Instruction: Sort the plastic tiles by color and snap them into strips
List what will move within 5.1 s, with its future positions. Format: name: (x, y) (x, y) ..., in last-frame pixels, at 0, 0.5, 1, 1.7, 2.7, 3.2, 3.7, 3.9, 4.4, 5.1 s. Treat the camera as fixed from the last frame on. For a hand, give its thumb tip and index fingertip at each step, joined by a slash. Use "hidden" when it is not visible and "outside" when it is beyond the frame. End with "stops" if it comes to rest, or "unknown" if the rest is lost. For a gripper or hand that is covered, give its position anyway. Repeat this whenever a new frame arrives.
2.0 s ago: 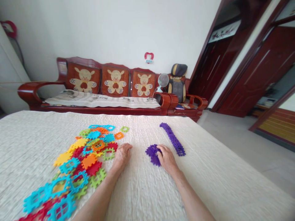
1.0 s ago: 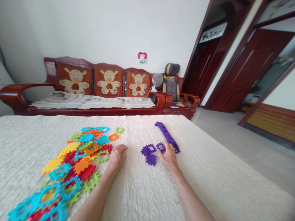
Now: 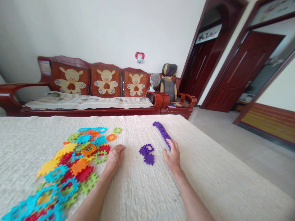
purple open-frame tile: (148, 148) (150, 150) (158, 148) (156, 149) (176, 152) (177, 152) (176, 153) (176, 153) (176, 153) hidden
solid purple square tile: (149, 159) (149, 159) (149, 159) (149, 159) (149, 159) (149, 159) (148, 163) (154, 160) (156, 160) (175, 153)
right hand: (166, 149)/(166, 139) (155, 153)/(149, 150) (161, 147)/(156, 142) (159, 154)/(154, 145) (176, 155)/(176, 145) (174, 153)/(174, 144) (148, 166)/(146, 159) (157, 156)/(153, 154) (155, 162)/(156, 151) (173, 156)/(174, 144)

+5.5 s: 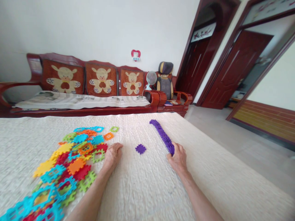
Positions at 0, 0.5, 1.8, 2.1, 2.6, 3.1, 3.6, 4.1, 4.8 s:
solid purple square tile: (141, 149) (141, 149) (171, 149) (163, 160) (165, 154) (175, 154) stops
right hand: (171, 153)/(172, 142) (165, 153)/(163, 143) (172, 153)/(170, 151) (162, 158)/(161, 151) (163, 156)/(165, 148) (172, 153)/(176, 145) (146, 145)/(141, 140) (141, 137)/(140, 136) (140, 137)/(139, 135)

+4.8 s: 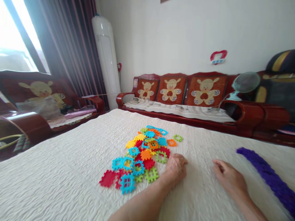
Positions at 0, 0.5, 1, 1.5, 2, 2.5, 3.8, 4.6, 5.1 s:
blue cutout tile: (138, 168) (138, 168) (157, 151) hidden hidden hidden hidden hidden hidden
blue open-frame tile: (128, 163) (128, 163) (128, 163) (128, 163) (128, 163) (128, 163) (128, 163) (128, 163) (136, 172)
left hand: (182, 167)/(188, 165) (182, 165)/(187, 164) (153, 156)/(158, 157) (135, 154)/(137, 150) (132, 163)/(135, 155) (133, 159)/(138, 153) (145, 147)/(147, 139) unknown
right hand: (215, 164)/(212, 162) (216, 164)/(212, 160) (210, 194)/(204, 182) (207, 197)/(206, 187) (208, 198)/(206, 188) stops

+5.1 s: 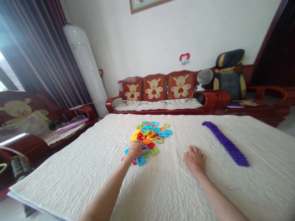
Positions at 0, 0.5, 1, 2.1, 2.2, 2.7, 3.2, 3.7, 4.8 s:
blue open-frame tile: (145, 150) (141, 154) hidden (172, 136) stops
blue window tile: (127, 152) (127, 152) (127, 152) (127, 152) (127, 152) (129, 153) (139, 138) hidden hidden
solid blue square tile: (148, 127) (148, 127) (148, 127) (148, 127) (148, 127) (148, 127) (148, 127) (148, 126) (160, 133)
left hand: (146, 150)/(144, 147) (138, 152)/(136, 154) (138, 160)/(140, 159) unknown

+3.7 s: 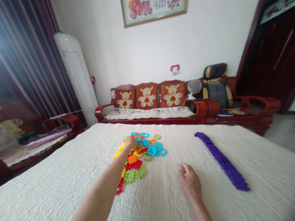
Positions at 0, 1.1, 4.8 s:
solid blue square tile: (137, 138) (151, 145) hidden
left hand: (137, 138)/(136, 137) (150, 145)/(150, 145) (150, 141)/(150, 139)
right hand: (183, 169)/(179, 164) (183, 169)/(179, 164) (191, 165)/(189, 163)

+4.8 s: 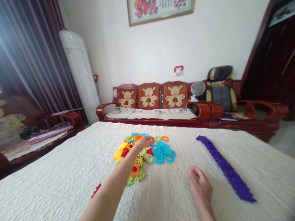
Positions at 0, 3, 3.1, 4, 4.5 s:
left hand: (150, 142)/(150, 141) (136, 142)/(136, 139) unknown

